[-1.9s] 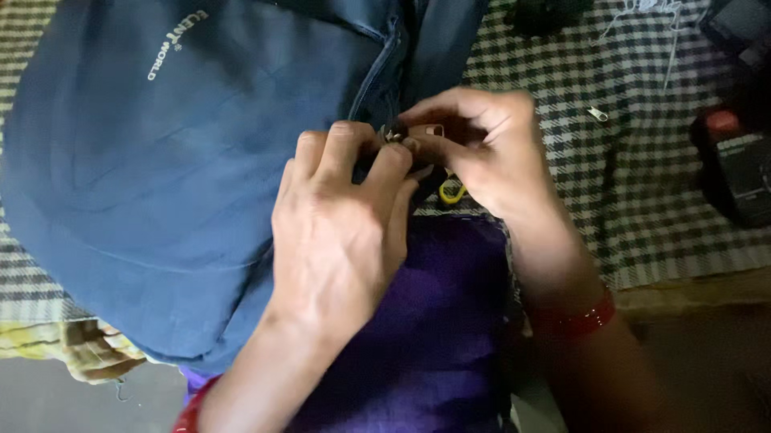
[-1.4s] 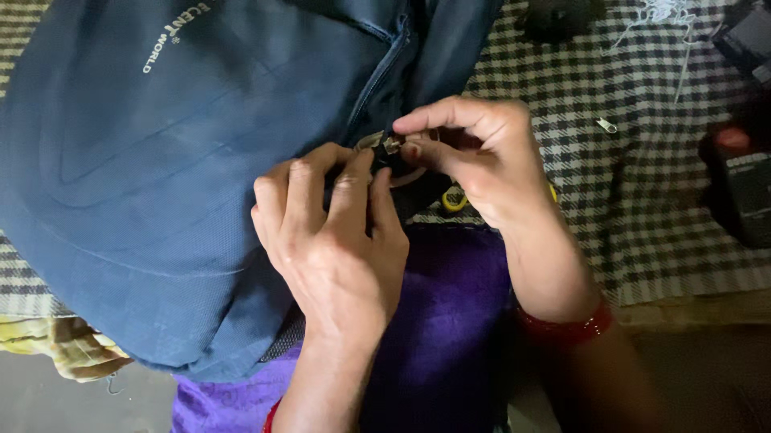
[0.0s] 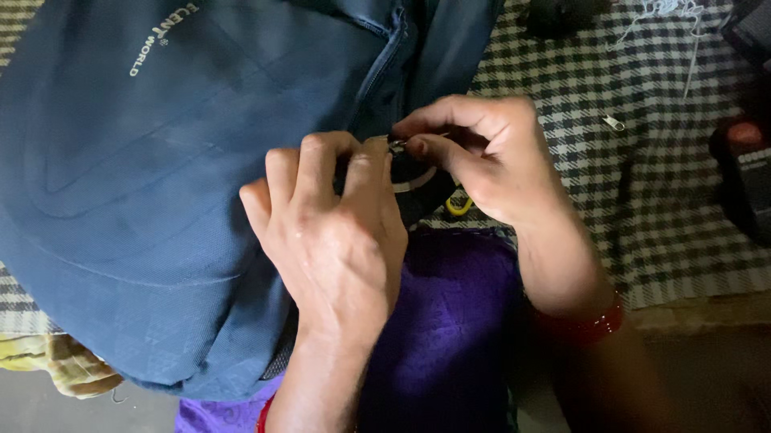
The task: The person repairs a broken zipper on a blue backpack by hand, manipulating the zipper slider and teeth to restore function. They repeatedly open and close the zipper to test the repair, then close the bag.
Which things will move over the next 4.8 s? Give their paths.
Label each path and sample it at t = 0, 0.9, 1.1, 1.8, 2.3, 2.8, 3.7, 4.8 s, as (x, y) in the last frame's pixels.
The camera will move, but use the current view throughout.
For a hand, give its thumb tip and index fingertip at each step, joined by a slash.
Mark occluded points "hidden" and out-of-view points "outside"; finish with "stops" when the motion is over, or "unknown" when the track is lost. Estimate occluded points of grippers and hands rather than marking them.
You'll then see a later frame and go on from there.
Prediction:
blue backpack: (217, 156) (219, 150) (221, 148) (222, 168) (248, 183) (250, 176) (221, 145) (224, 141)
large silver zipper slider with pull tab: (410, 141) (411, 135) (412, 133) (420, 149) (422, 144) (430, 119) (420, 142) (426, 182)
left hand: (378, 158)/(373, 148) (377, 159)/(375, 156) (376, 162)/(374, 158) (359, 184)/(353, 172) (382, 144)/(425, 136) (398, 153)/(445, 104) (385, 148)/(405, 119) (379, 179)/(401, 154)
right hand: (413, 142)/(401, 128) (416, 137)/(406, 118) (419, 132)/(410, 112) (412, 170)/(467, 95) (423, 168)/(458, 141) (465, 164)/(499, 103) (371, 245)/(370, 217) (411, 168)/(404, 176)

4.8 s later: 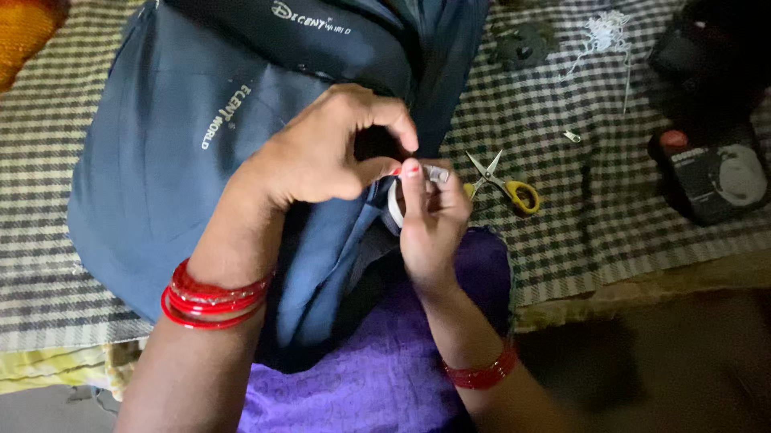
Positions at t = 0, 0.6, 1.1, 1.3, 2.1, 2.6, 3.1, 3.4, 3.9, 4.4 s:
blue backpack: (275, 150) (272, 152) (303, 176) (263, 207) (240, 174) (236, 173) (237, 180) (240, 181) stops
large silver zipper slider with pull tab: (425, 173) (414, 203) (339, 317) (335, 370) (331, 241) (351, 214) (328, 248) (346, 247) (355, 242) (346, 254)
left hand: (391, 170)/(406, 150) (381, 184)/(377, 167) (319, 317)/(268, 276) (296, 364)/(265, 336) (302, 254)/(289, 239) (300, 238)/(294, 218) (300, 229)/(296, 219) (315, 256)/(309, 232) (310, 260)/(304, 237) (309, 259)/(297, 254)
right hand: (412, 165)/(407, 173) (403, 201)/(403, 177) (330, 304)/(320, 250) (321, 357)/(295, 317) (327, 230)/(312, 215) (340, 225)/(341, 197) (328, 234)/(328, 217) (337, 234)/(334, 226) (342, 233)/(342, 225) (331, 243)/(338, 237)

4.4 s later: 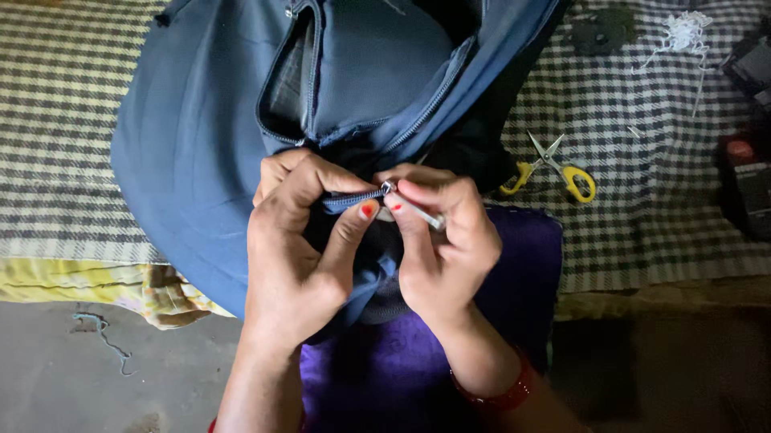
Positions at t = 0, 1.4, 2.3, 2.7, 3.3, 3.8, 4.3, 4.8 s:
large silver zipper slider with pull tab: (410, 204) (394, 246) (404, 243) (402, 236) (404, 237) (388, 166) (357, 154) (368, 166)
left hand: (374, 203)/(365, 195) (363, 228)/(350, 231) (366, 240)/(356, 246) (367, 226)/(351, 229) (376, 243)/(376, 212) (366, 225)/(359, 194) (385, 208)/(365, 198) (369, 200)/(360, 202)
right hand: (395, 191)/(405, 185) (381, 234)/(398, 230) (414, 198)/(413, 196) (395, 222)/(392, 201) (389, 219)/(396, 210) (376, 184)/(368, 167) (363, 161)/(376, 131) (395, 177)/(390, 146)

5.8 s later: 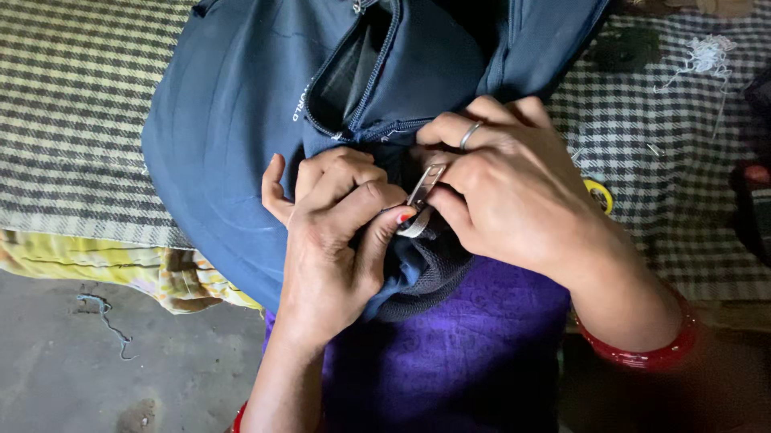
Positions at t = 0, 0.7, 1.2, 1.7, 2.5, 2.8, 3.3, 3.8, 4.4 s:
large silver zipper slider with pull tab: (423, 190) (403, 176) (406, 175) (416, 174) (408, 153) (413, 154) (400, 151) (369, 152) (379, 145)
left hand: (411, 210)/(404, 211) (395, 200)/(394, 197) (393, 200)/(396, 199) (400, 200)/(400, 195) (391, 187)/(397, 189) (395, 187)/(397, 187) (388, 185)/(387, 181) (365, 188)/(362, 191) (372, 183)/(372, 189)
right hand: (427, 189)/(441, 183) (432, 175)/(430, 171) (422, 176)/(451, 141) (423, 178)/(404, 119) (419, 186)/(415, 168) (426, 158)/(421, 162) (413, 148)/(413, 162) (389, 145)/(401, 165) (389, 143)/(394, 161)

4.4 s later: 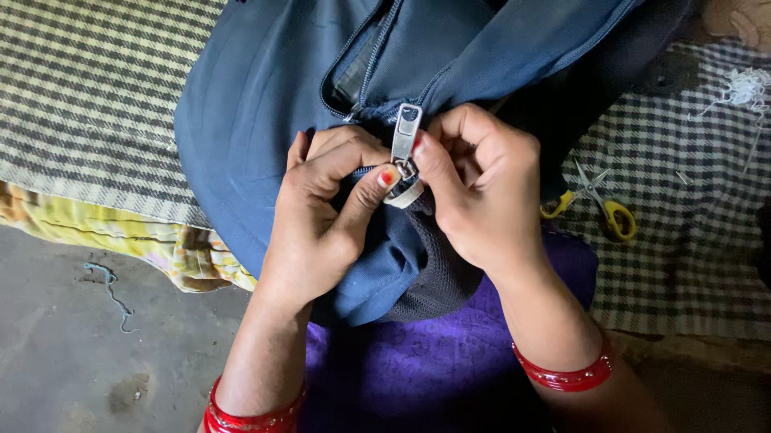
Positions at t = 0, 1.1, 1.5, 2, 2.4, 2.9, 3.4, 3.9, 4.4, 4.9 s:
blue backpack: (385, 120) (386, 114) (381, 111) (382, 104) (361, 110) (375, 100) (377, 109) (381, 111) (377, 111) (375, 108)
large silver zipper slider with pull tab: (406, 136) (420, 146) (411, 138) (422, 139) (424, 147) (406, 148) (413, 147) (410, 153) stops
right hand: (416, 135)/(419, 153) (426, 170)/(429, 175) (418, 163)/(431, 167) (434, 158)/(473, 95) (531, 5)/outside outside (476, 173)/(470, 157) (437, 144)/(419, 89) (431, 161)/(439, 136) (454, 157)/(454, 151)

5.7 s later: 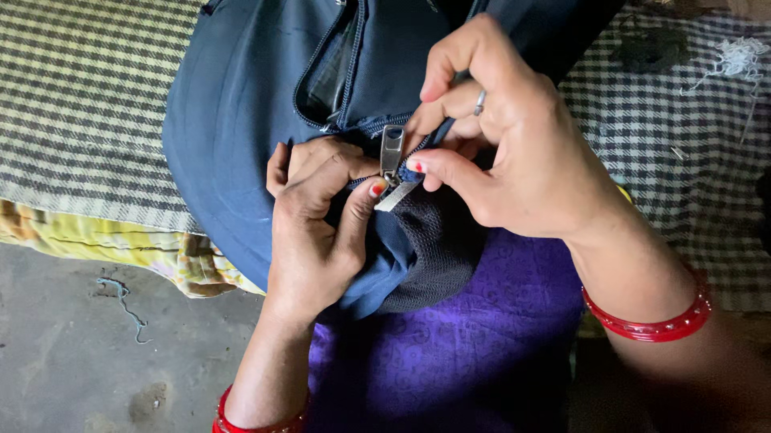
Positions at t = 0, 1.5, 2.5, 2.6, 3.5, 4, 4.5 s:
large silver zipper slider with pull tab: (390, 153) (387, 143) (390, 146) (387, 146) (402, 139) (403, 141) (388, 147)
right hand: (415, 155)/(435, 94) (404, 162)/(408, 150) (421, 155)/(407, 159) (418, 155)/(407, 157) (418, 168)/(417, 164) stops

